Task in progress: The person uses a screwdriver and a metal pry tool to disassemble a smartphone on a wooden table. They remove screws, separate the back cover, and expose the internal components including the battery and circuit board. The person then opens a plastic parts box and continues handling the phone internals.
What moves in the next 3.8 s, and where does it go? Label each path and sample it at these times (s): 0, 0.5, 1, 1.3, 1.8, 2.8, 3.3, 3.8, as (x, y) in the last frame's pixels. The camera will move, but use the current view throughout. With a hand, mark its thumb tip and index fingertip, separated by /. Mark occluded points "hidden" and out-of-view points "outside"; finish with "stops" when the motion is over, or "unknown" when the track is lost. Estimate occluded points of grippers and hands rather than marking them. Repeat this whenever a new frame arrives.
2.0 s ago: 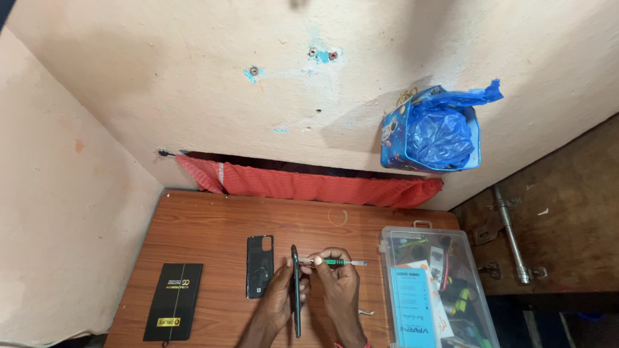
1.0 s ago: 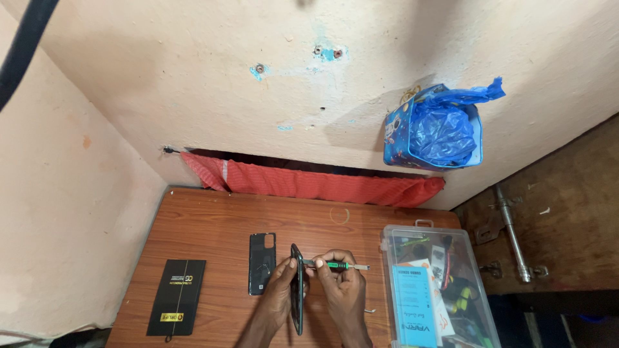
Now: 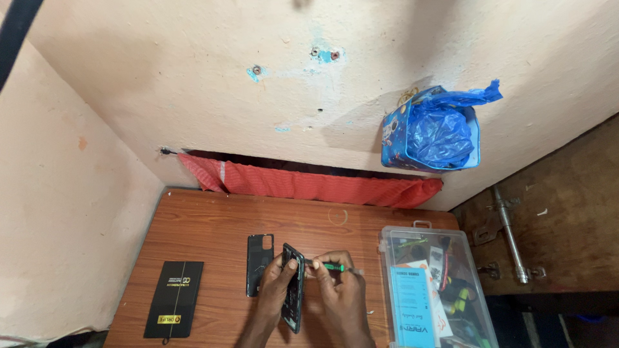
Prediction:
dark smartphone body: (293, 287) (297, 290) (296, 280) (297, 277) (297, 276) (292, 268) (297, 269) (300, 274)
green-handled metal pry tool: (333, 267) (346, 258) (344, 257) (346, 254) (344, 256) (338, 274) (343, 283) (343, 286)
left hand: (296, 261)/(301, 265) (301, 261)/(305, 269) (300, 256)/(303, 260) (301, 256)/(301, 256) (299, 262)/(298, 258) (296, 271)/(291, 259) (301, 271)/(299, 255) (303, 275)/(305, 269)
right hand: (320, 263)/(319, 264) (330, 255)/(329, 257) (327, 254)/(327, 254) (330, 253)/(332, 251) (329, 255)/(330, 256) (324, 273)/(325, 271) (329, 280)/(330, 277) (331, 283)/(331, 280)

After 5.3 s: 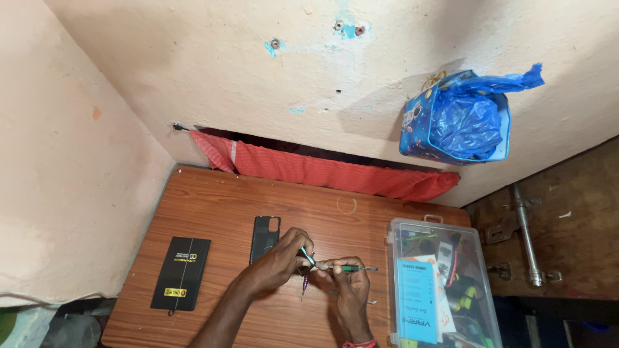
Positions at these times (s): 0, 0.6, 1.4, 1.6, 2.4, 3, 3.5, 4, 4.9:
green-handled metal pry tool: (348, 268) (348, 269) (346, 265) (349, 254) (347, 258) (342, 255) (346, 246) (343, 251) (338, 247)
right hand: (336, 264)/(334, 264) (336, 264)/(335, 264) (332, 263)/(332, 264) (332, 254)/(334, 256) (333, 258)/(332, 260) (328, 256)/(329, 257) (333, 246)/(334, 246) (327, 251)/(329, 252) (325, 250)/(327, 249)

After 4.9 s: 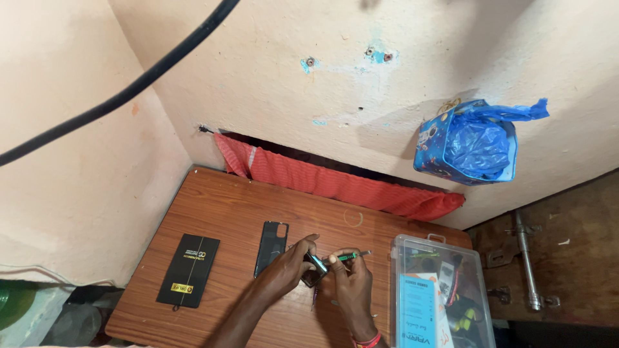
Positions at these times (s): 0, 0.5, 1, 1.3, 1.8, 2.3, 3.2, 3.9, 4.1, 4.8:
dark smartphone body: (315, 266) (316, 267) (317, 267) (316, 265) (319, 263) (318, 265) (331, 270) (322, 280) (316, 277) (305, 267)
green-handled metal pry tool: (345, 256) (346, 252) (347, 249) (345, 248) (343, 242) (340, 241) (365, 268) (360, 291) (356, 289) (346, 284)
left hand: (311, 266)/(309, 250) (314, 267)/(312, 253) (313, 268)/(313, 250) (313, 267)/(314, 254) (316, 264)/(311, 259) (313, 265)/(311, 257) (317, 266)/(321, 265) (315, 282)/(318, 277) (309, 278)/(314, 266) (300, 263)/(300, 256)
right hand: (332, 257)/(334, 257) (333, 252)/(334, 250) (333, 251)/(334, 249) (331, 250)/(333, 248) (331, 242)/(332, 244) (327, 241)/(328, 245) (352, 266)/(352, 265) (348, 286)/(347, 284) (345, 286)/(343, 285) (335, 282)/(332, 280)

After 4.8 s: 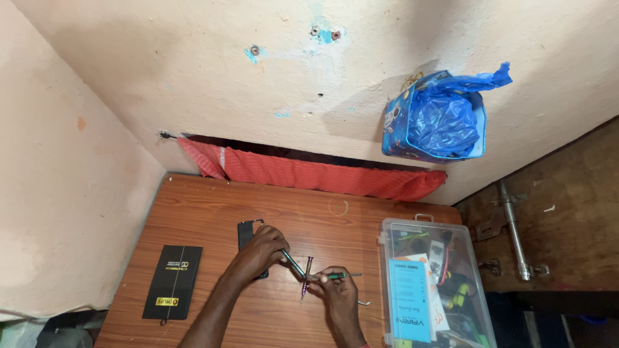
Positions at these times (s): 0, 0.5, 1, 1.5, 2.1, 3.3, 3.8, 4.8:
dark smartphone body: (292, 264) (291, 264) (292, 263) (291, 262) (292, 268) (301, 257) (302, 253) (299, 248)
green-handled metal pry tool: (335, 276) (333, 278) (333, 278) (326, 286) (317, 278) (331, 253) (327, 243) (315, 244)
left hand: (285, 260)/(285, 253) (285, 266)/(285, 254) (286, 264)/(285, 253) (287, 262)/(285, 252) (287, 263)/(289, 254) (293, 256)/(290, 243) (288, 247)/(290, 238) (288, 242)/(290, 238)
right hand: (323, 274)/(321, 273) (320, 275)/(319, 273) (321, 276)/(319, 274) (314, 281)/(312, 281) (305, 276)/(306, 276) (319, 254)/(318, 255) (314, 244)/(315, 244) (305, 243)/(307, 244)

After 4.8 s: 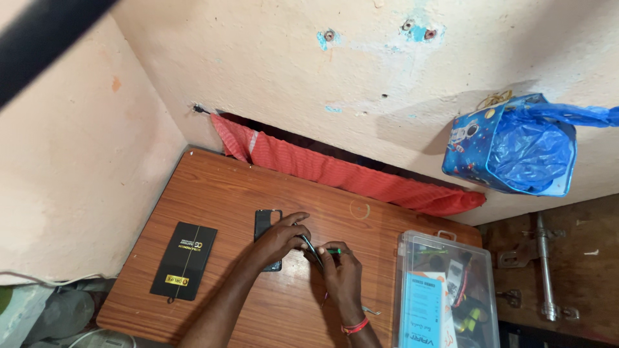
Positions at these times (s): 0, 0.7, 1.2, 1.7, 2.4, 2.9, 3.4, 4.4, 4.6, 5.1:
dark smartphone body: (312, 251) (312, 250) (315, 258) (316, 262) (315, 266) (315, 264) (314, 263) (312, 255) (314, 253) (318, 260)
green-handled metal pry tool: (333, 251) (331, 253) (340, 240) (342, 248) (342, 256) (341, 255) (339, 255) (332, 257) (332, 256) (340, 249)

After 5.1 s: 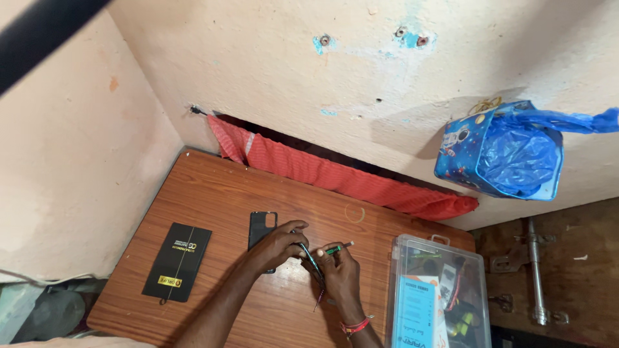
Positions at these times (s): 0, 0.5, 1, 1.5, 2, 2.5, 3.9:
green-handled metal pry tool: (333, 250) (335, 251) (334, 248) (321, 259) (328, 255) (329, 249) (340, 246)

